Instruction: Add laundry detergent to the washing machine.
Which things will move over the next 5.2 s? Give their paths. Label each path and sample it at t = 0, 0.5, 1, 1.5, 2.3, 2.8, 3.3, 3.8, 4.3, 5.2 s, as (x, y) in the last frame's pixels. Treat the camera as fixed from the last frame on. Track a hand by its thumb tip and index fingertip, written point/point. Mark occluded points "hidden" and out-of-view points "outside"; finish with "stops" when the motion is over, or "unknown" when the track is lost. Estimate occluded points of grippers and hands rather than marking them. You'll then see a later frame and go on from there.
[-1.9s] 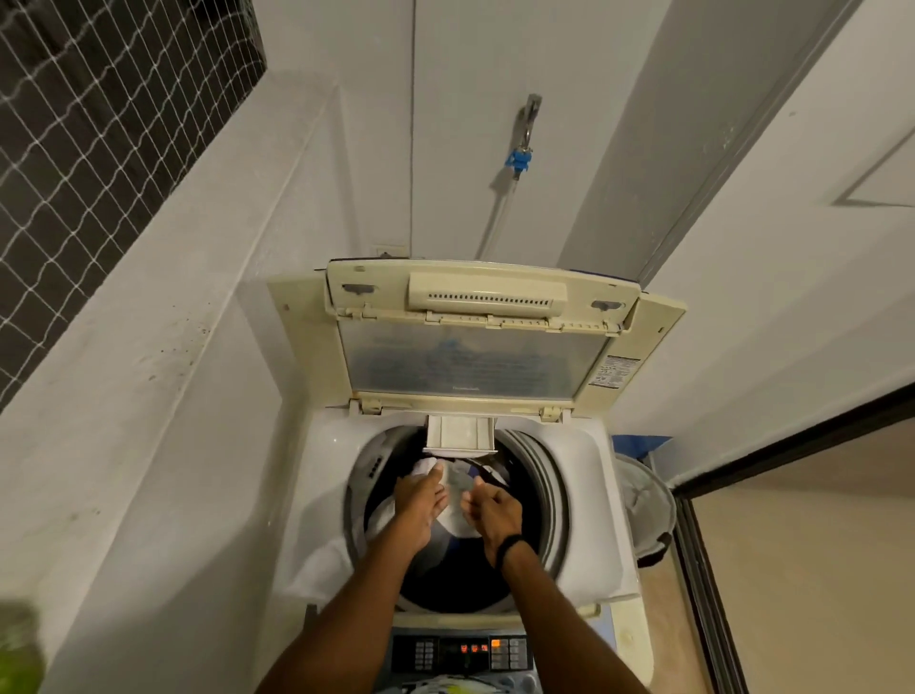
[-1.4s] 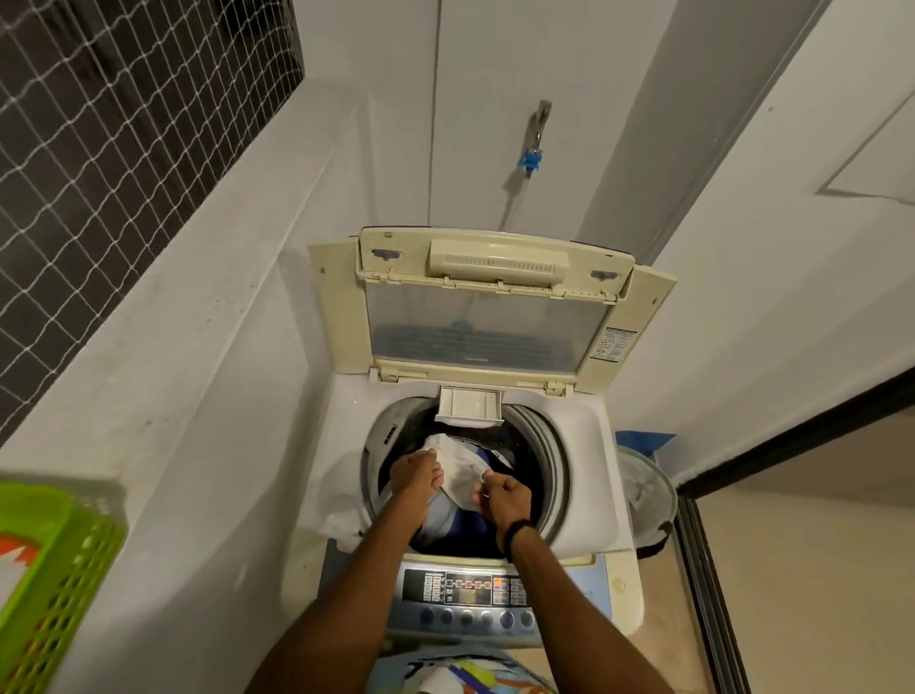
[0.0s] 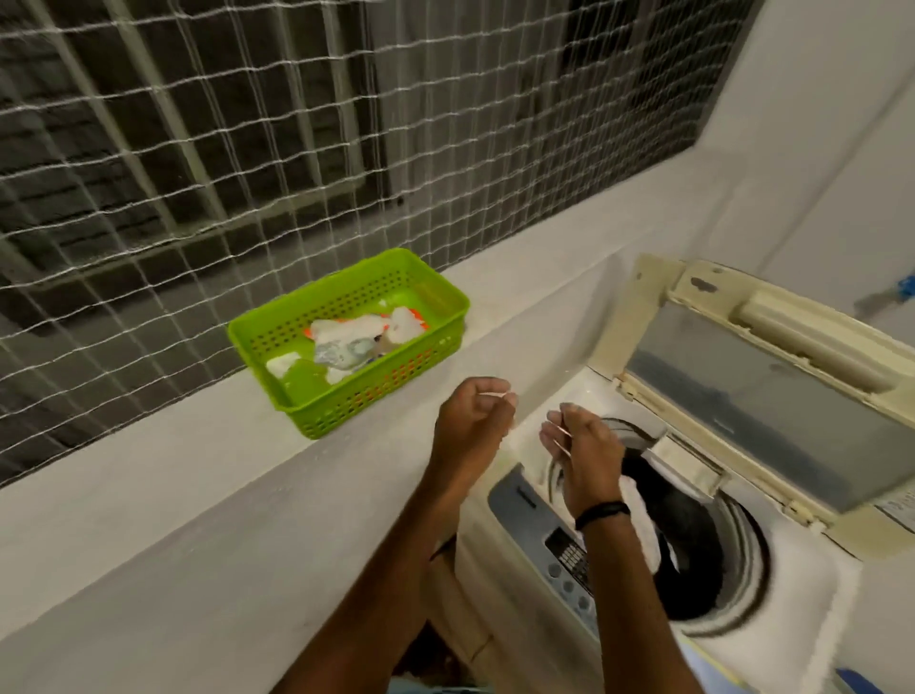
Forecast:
small metal spoon: (562, 441) (405, 287) hidden hidden (392, 317) (379, 317) (385, 305) (399, 306) (465, 328) (738, 483)
white and orange detergent bag: (363, 343) (363, 343) (371, 347) (372, 338) (374, 332) (374, 330) (373, 327) (376, 333) (382, 325) (437, 311)
left hand: (503, 393)/(500, 387) (357, 337)/(335, 304) (316, 312)/(319, 311) (321, 284)/(327, 288) (329, 269)/(327, 276) (327, 270)/(327, 278) (323, 274)/(323, 281) (329, 286)/(328, 288) (353, 302)/(346, 288) (645, 458)/(650, 453)
right hand: (559, 407)/(553, 405) (421, 287)/(420, 295) (416, 329)/(410, 316) (420, 329)/(415, 317) (420, 293)/(421, 307) (402, 305)/(394, 309) (436, 299)/(420, 300) (450, 302)/(434, 302) (519, 336)/(504, 331) (778, 524)/(765, 507)

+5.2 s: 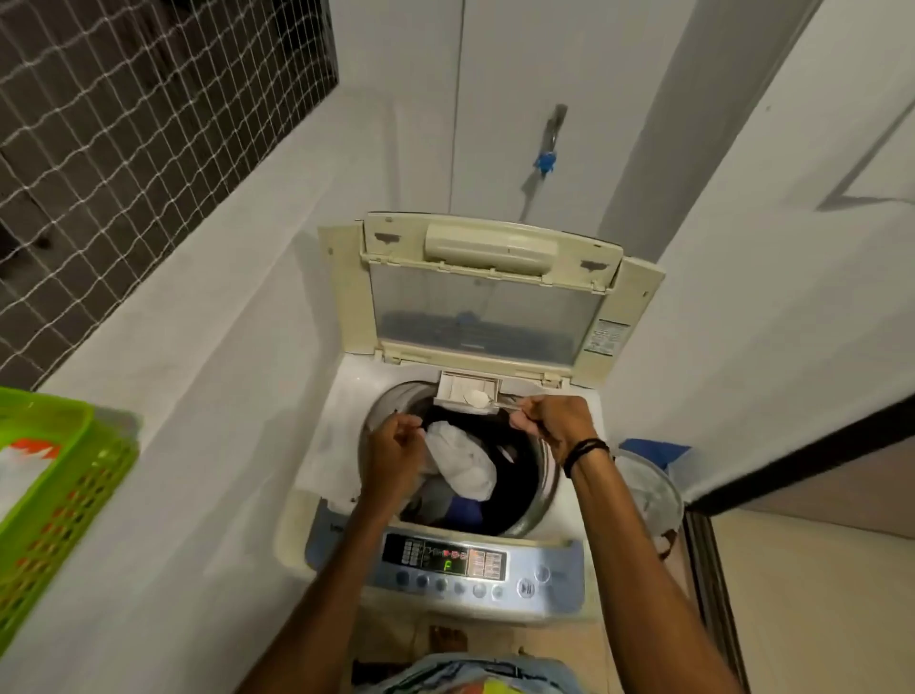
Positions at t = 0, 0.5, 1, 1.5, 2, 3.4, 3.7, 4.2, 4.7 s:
small metal spoon: (495, 403) (487, 391) (480, 391) (452, 378) (154, 381) outside outside (71, 406) (398, 373)
white and orange detergent bag: (20, 472) (20, 472) (20, 472) (20, 472) (20, 472) outside outside outside outside
left hand: (418, 430)/(421, 421) (443, 406)/(435, 383) (442, 413)/(436, 387) (405, 388)/(397, 369) outside outside outside outside (314, 355)/(318, 339)
right hand: (532, 419)/(520, 411) (504, 409)/(493, 404) (494, 407)/(487, 389) (471, 390)/(466, 384) (222, 378)/(197, 378) (25, 431)/outside (35, 421)/outside (164, 367)/(135, 374) (437, 382)/(422, 380)

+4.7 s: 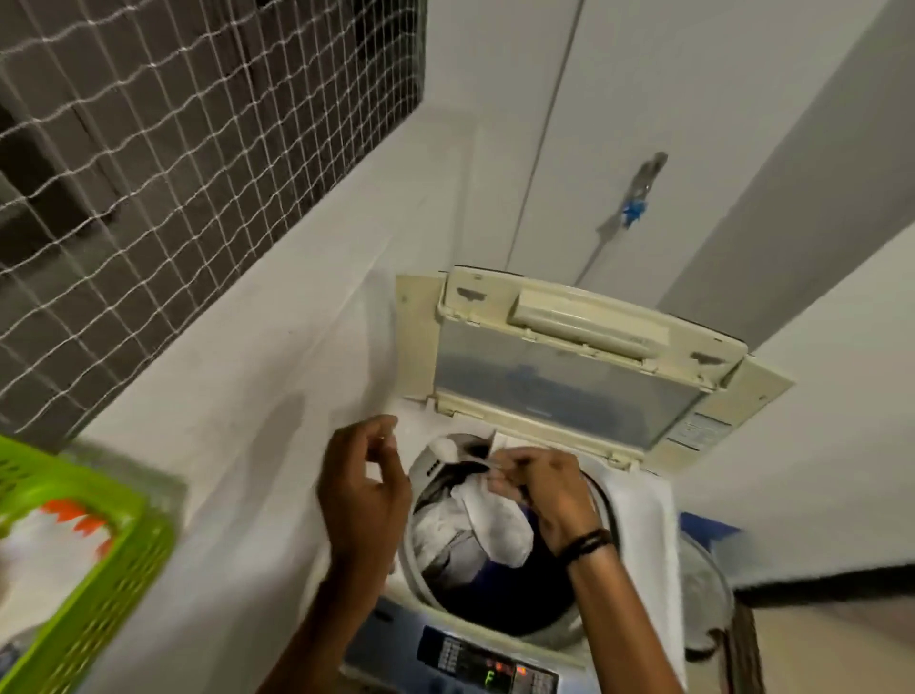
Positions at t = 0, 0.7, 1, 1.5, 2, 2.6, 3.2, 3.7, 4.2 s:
small metal spoon: (465, 456) (532, 458) (543, 457) (473, 442) (43, 541) outside outside outside (211, 470)
white and orange detergent bag: (43, 572) (43, 572) (43, 572) (43, 572) (43, 572) outside (4, 611) (39, 586) outside
left hand: (383, 440)/(389, 422) (490, 477)/(488, 449) (484, 475)/(487, 447) (381, 435)/(379, 409) outside outside outside outside outside
right hand: (508, 474)/(493, 470) (540, 490)/(537, 467) (560, 487)/(551, 473) (487, 452)/(477, 445) (136, 494)/(108, 500) outside outside (93, 505)/(69, 527) (300, 446)/(272, 451)

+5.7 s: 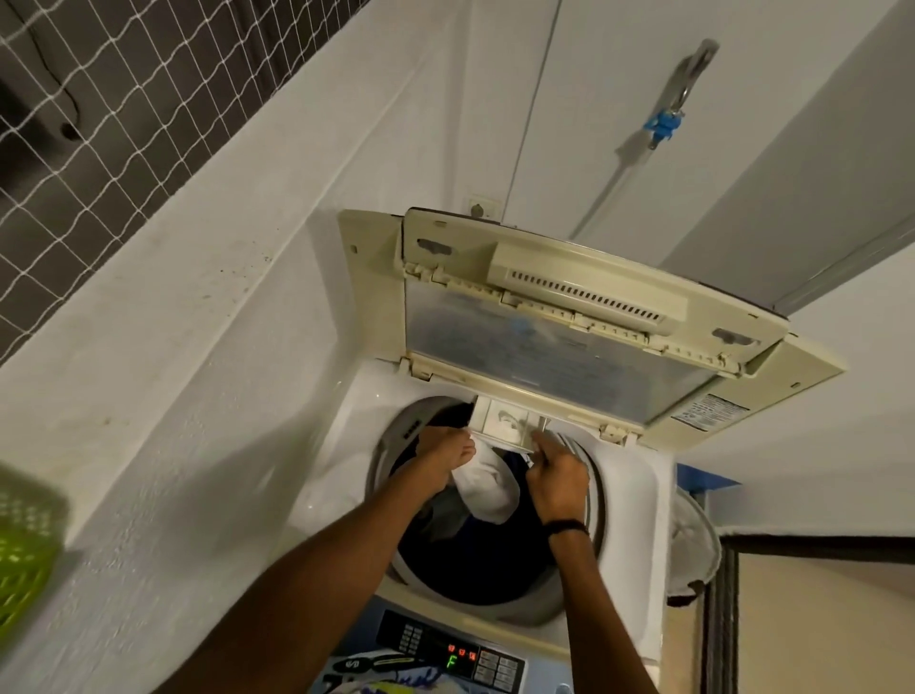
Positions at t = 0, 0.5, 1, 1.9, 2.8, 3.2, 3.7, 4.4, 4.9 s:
small metal spoon: (518, 426) (504, 439) (209, 446) outside outside outside outside (464, 444) (523, 437)
left hand: (469, 439)/(470, 443) (438, 438)/(442, 439) outside outside outside outside outside (355, 463)/(362, 438) (462, 432)/(465, 441)
right hand: (542, 458)/(532, 433) (531, 467)/(524, 453) (253, 456)/(232, 436) outside outside outside (9, 538)/outside (513, 473)/(498, 459) (541, 462)/(531, 447)

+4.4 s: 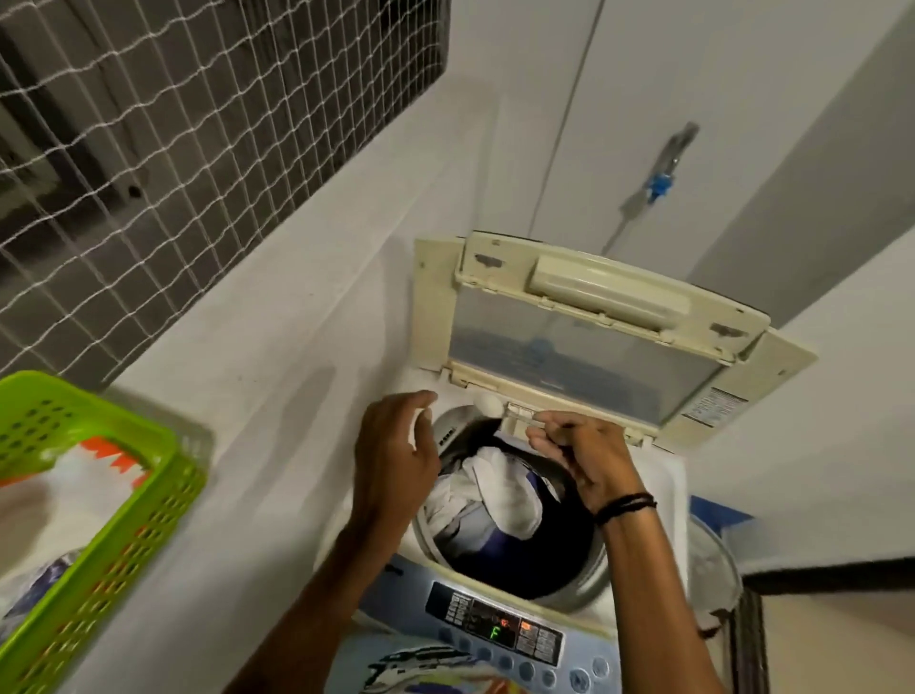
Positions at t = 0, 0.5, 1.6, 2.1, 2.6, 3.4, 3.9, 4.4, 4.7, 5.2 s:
small metal spoon: (512, 414) (552, 432) (489, 401) (114, 434) outside outside (143, 461) (412, 406) (547, 426) (547, 432)
white and orange detergent bag: (57, 527) (57, 527) (57, 527) (57, 527) (28, 545) (47, 531) (68, 512) stops
left hand: (429, 418)/(434, 398) (497, 428)/(499, 437) (436, 384)/(443, 385) outside outside outside outside (312, 381)/(317, 374) (448, 413)/(453, 415) (496, 441)/(499, 432)
right hand: (553, 438)/(540, 424) (568, 454)/(559, 442) (514, 427)/(505, 414) (208, 408)/(183, 411) (33, 494)/(27, 497) (85, 461)/(90, 471) (232, 417)/(213, 423) (482, 420)/(462, 410) (581, 449)/(570, 437) (558, 457)/(551, 443)

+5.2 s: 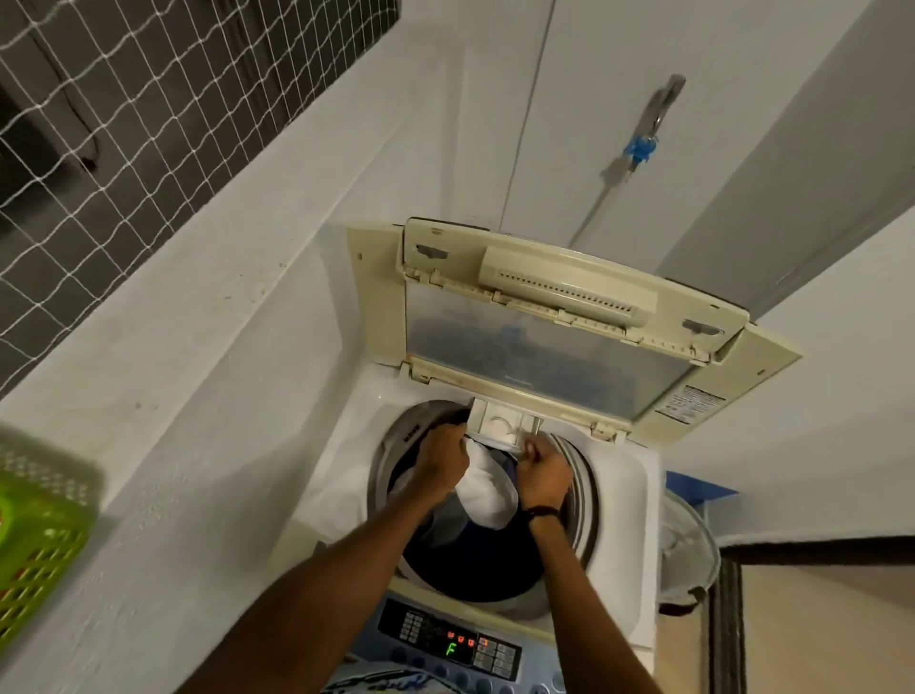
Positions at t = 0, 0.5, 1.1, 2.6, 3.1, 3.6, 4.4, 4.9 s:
small metal spoon: (512, 432) (516, 438) hidden outside outside (237, 415) (514, 429) (510, 431)
left hand: (460, 442)/(464, 430) (458, 438)/(459, 422) (258, 423)/(266, 396) outside outside outside (466, 447)/(457, 423) (467, 456)/(461, 422)
right hand: (523, 460)/(516, 444) (531, 465)/(522, 450) (399, 431)/(391, 415) outside (9, 482)/outside (339, 398)/(304, 400) (529, 455)/(519, 440) (521, 467)/(517, 441)

